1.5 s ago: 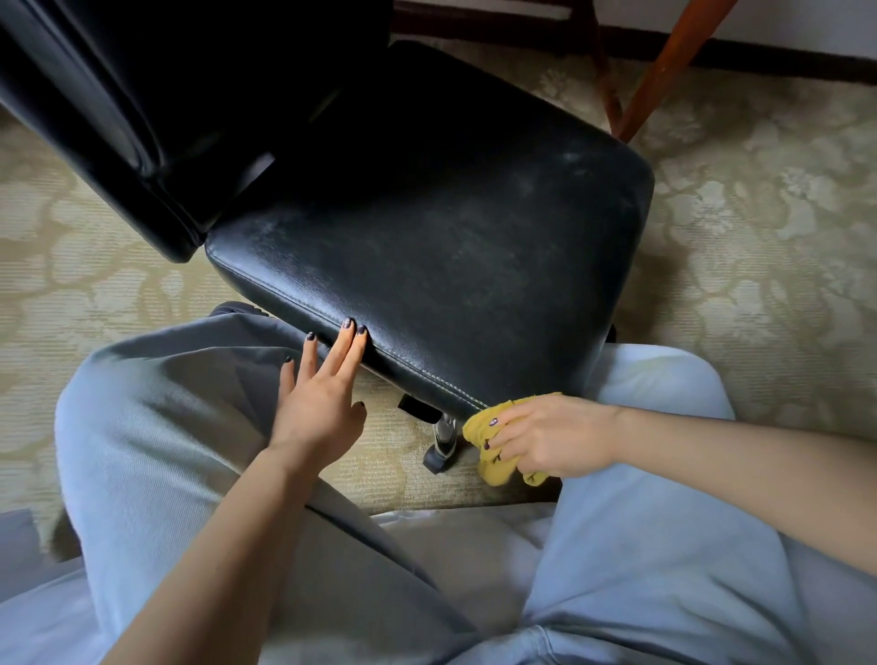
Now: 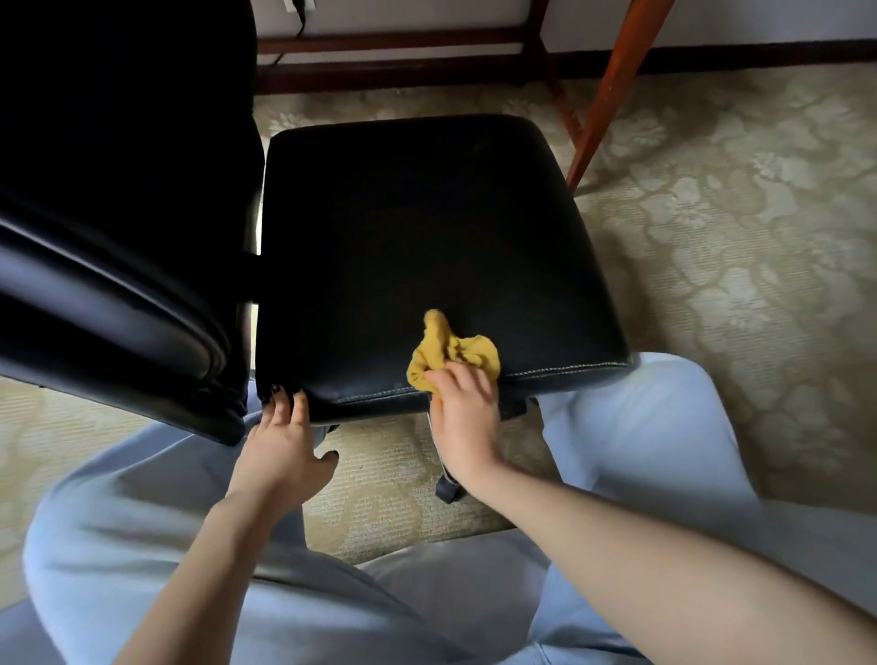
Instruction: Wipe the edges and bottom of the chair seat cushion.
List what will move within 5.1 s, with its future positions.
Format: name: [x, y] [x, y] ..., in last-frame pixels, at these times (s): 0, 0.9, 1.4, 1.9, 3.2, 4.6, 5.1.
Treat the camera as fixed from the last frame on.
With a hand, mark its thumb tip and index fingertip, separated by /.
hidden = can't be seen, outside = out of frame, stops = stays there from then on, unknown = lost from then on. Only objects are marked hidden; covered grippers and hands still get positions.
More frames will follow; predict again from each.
yellow cleaning cloth: [449, 354] [409, 385] [500, 352] [572, 259] hidden hidden hidden
black leather swivel chair: [384, 254] [400, 257] [389, 265] [387, 301] outside hidden [507, 359]
left hand: [336, 446]/[297, 383] [369, 464]/[326, 391] [450, 455]/[407, 399] [584, 380]/[544, 279] unknown
right hand: [435, 404]/[427, 383] [449, 414]/[426, 402] [524, 353]/[504, 355] [628, 244]/[596, 244] unknown

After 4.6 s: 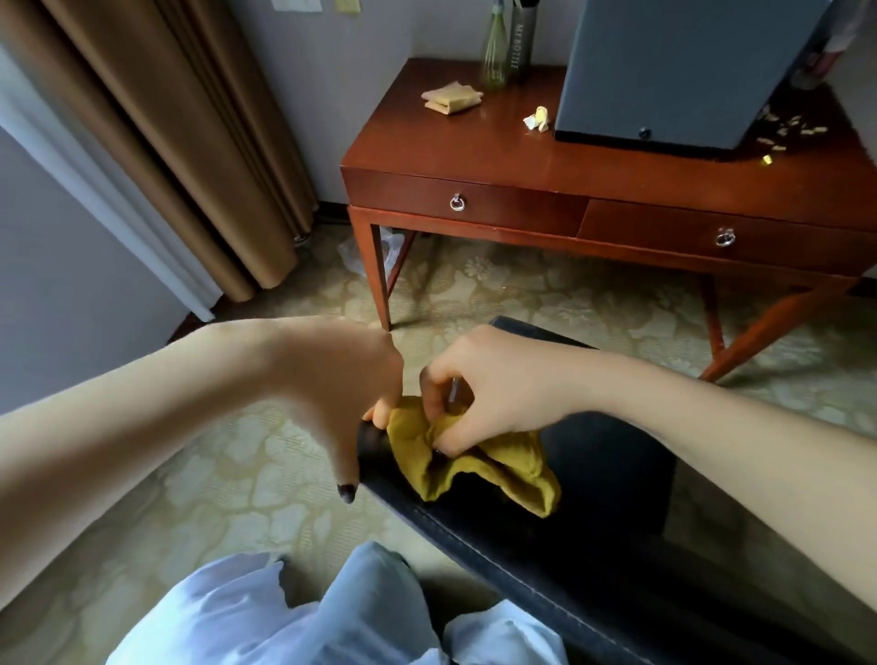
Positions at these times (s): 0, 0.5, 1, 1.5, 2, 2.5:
yellow cleaning cloth: [473, 459] [415, 364] [248, 212] [284, 189] [395, 122] [435, 135]
left hand: [379, 435]/[381, 419] [371, 336]/[361, 347] [256, 198]/[277, 200] [266, 186]/[291, 167] [374, 120]/[375, 118] [424, 110]/[436, 114]
right hand: [420, 446]/[425, 427] [401, 335]/[408, 330] [249, 202]/[237, 178] [293, 177]/[291, 161] [402, 107]/[404, 104] [455, 132]/[461, 137]

